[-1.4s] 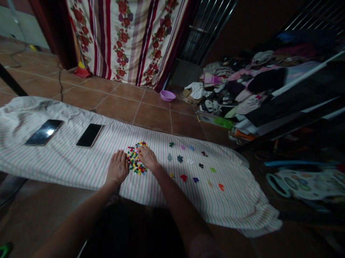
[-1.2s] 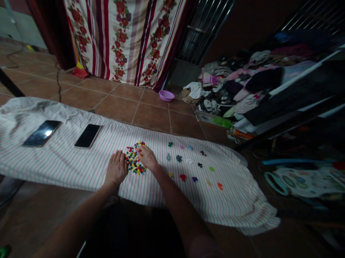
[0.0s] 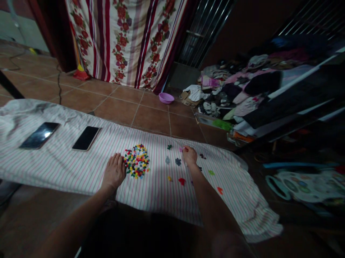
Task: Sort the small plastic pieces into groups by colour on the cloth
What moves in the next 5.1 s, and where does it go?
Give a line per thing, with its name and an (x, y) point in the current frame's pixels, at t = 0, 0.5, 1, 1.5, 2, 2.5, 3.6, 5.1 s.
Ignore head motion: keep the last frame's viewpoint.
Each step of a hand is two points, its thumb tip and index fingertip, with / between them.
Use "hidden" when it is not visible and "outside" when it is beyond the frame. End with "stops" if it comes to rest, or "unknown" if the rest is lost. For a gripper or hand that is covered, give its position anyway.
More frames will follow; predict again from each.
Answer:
small pink plastic piece: hidden hidden hidden hidden (142, 156) (148, 153) (182, 151) hidden
right hand: (185, 150)/(183, 147) (182, 150)/(180, 147) (171, 149)/(167, 146) (146, 158)/(143, 158) (143, 158)/(142, 158) (148, 153)/(147, 153) (183, 153)/(182, 151) (152, 152)/(147, 151)

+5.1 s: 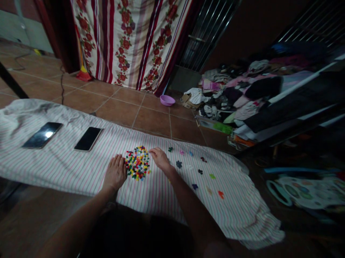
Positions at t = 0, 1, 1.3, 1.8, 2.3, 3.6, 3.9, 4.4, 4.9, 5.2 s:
small dark grey plastic piece: hidden (150, 152) (161, 152) (182, 161) (181, 163) hidden hidden hidden hidden hidden
right hand: (153, 154)/(148, 153) (152, 154)/(149, 154) (163, 155)/(160, 153) (184, 164)/(181, 160) (185, 168)/(180, 163) (156, 157)/(150, 156) (148, 154)/(144, 152) stops

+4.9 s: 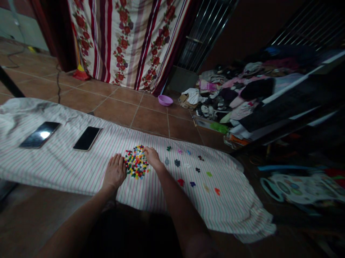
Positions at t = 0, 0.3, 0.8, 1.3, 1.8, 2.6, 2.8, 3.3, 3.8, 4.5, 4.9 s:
small grey plastic piece: hidden hidden (142, 151) (147, 152) (157, 155) (179, 159) (179, 159) (178, 160) (179, 160) hidden hidden
right hand: (146, 152)/(143, 152) (145, 152)/(142, 152) (143, 153)/(139, 153) (148, 156)/(144, 153) (158, 157)/(156, 155) (181, 161)/(178, 158) (181, 162)/(177, 159) (180, 163)/(176, 159) (183, 163)/(178, 158) (148, 169)/(144, 164) (144, 176)/(141, 171)

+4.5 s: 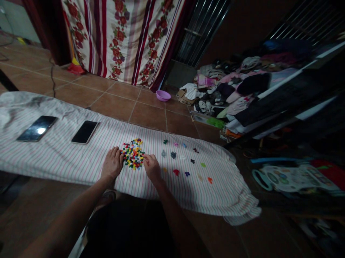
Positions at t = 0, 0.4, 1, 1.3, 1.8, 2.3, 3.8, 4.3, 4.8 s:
small light grey plastic piece: hidden hidden hidden (141, 157) (141, 159) (144, 159) (139, 163) stops
left hand: (123, 156)/(122, 152) (120, 158)/(121, 152) (121, 159)/(122, 153) (121, 161)/(122, 152) (124, 165)/(121, 152) (131, 170)/(119, 154) (130, 171)/(120, 155) (132, 166)/(122, 151) (128, 162)/(123, 151)
right hand: (145, 161)/(142, 156) (141, 167)/(139, 162) (142, 161)/(139, 159) (140, 160)/(138, 160) (142, 159)/(142, 159) (144, 159)/(144, 159) (140, 162)/(141, 163) stops

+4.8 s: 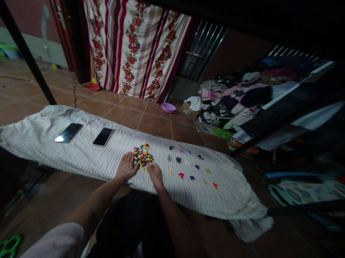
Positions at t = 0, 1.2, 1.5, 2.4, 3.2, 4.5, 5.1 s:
small light grey plastic piece: (148, 166) (172, 160) (170, 159) hidden hidden hidden hidden
small beige plastic piece: hidden hidden hidden (152, 161) (156, 161) (207, 186) (205, 183)
right hand: (148, 165)/(148, 167) (171, 163)/(171, 162) (171, 162)/(171, 162) (155, 162)/(152, 161) (156, 162)/(154, 162) (209, 189)/(207, 188) (207, 186)/(207, 185)

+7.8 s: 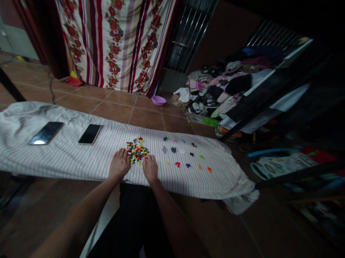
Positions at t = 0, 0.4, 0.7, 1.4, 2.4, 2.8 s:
small orange plastic piece: (145, 158) (146, 158) (146, 158) (148, 158) (211, 173) (211, 172)
right hand: (146, 160)/(144, 159) (148, 161)/(145, 157) (148, 159)/(145, 159) (149, 159)/(147, 156) (214, 176)/(215, 174) (215, 175)/(213, 173)

